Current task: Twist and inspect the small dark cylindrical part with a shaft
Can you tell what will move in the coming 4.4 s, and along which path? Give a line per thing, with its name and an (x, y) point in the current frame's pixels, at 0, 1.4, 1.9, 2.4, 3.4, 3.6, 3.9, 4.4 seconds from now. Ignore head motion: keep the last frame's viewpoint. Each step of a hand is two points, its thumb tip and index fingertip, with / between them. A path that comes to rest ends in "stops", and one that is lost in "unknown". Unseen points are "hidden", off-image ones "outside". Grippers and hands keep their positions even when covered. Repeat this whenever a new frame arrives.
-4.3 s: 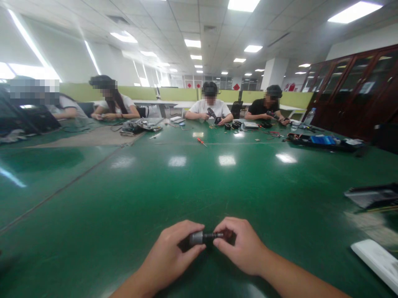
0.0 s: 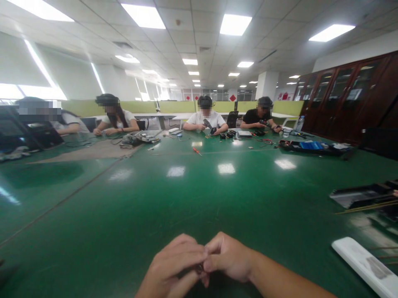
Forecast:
dark cylindrical metal part with shaft: (200, 269) hidden hidden hidden (204, 239) stops
right hand: (203, 269)/(200, 275) (199, 286)/(190, 273) (199, 289)/(189, 275) (204, 243)/(204, 226) (210, 245)/(206, 241) stops

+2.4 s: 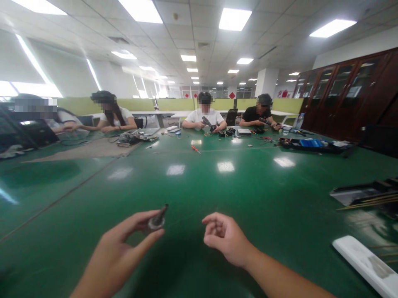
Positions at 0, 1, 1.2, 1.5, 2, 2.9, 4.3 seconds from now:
right hand: (202, 243)/(202, 227) (209, 246)/(205, 241) (208, 245)/(206, 242) (208, 244)/(206, 242) (208, 244)/(207, 242) stops

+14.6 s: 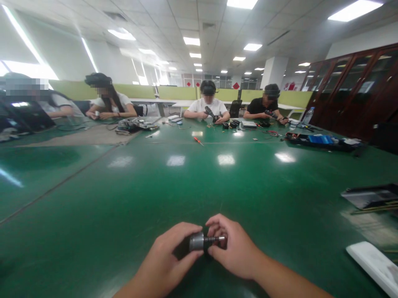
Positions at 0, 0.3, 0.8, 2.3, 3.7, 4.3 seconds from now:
right hand: (212, 253)/(205, 229) (211, 250)/(207, 243) (208, 247)/(207, 245) (207, 247)/(210, 247) (209, 244)/(211, 244) (209, 244)/(211, 244)

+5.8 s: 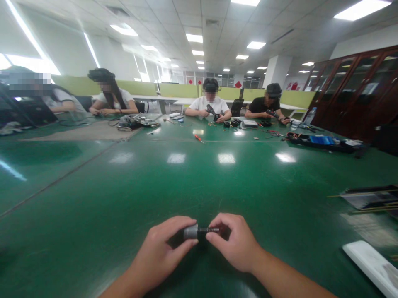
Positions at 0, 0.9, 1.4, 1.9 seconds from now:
right hand: (209, 236)/(210, 236) (210, 234)/(211, 234) (212, 229)/(213, 232) (213, 228)/(214, 231)

